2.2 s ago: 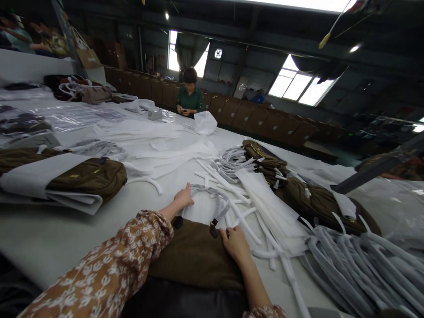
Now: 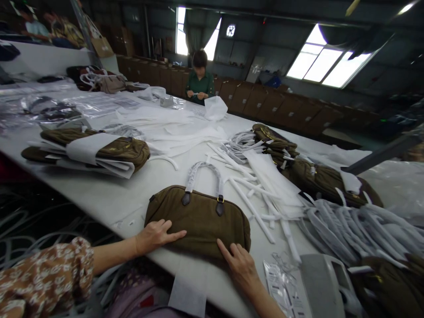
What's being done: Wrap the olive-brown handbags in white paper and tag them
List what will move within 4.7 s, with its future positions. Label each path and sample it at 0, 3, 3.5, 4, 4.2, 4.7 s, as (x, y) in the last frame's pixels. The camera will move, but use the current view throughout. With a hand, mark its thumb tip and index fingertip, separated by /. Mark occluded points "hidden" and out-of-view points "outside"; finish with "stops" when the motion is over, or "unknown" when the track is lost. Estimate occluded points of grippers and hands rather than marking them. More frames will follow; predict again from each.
olive-brown handbag with wrapped handles: (197, 225) (190, 200) (190, 200) (190, 200) (190, 200) (211, 215)
folded white paper sheet: (274, 184) (269, 172) (268, 171) (256, 165) (210, 264) (181, 237)
right hand: (229, 254)/(219, 239) (269, 174)/(271, 171) (272, 172)/(271, 170) (278, 187)/(278, 177) (255, 262)/(245, 248) (200, 242)/(195, 235)

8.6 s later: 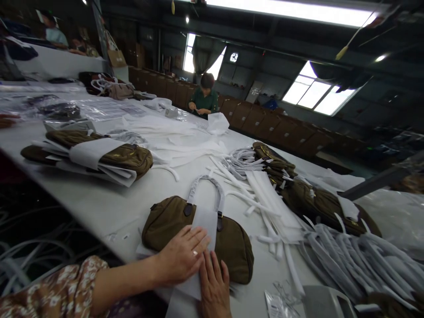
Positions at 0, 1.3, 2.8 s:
left hand: (197, 259)/(205, 244) (189, 269)/(201, 246) (190, 271)/(199, 249)
right hand: (209, 284)/(202, 258) (200, 274)/(201, 244) (201, 265)/(200, 248)

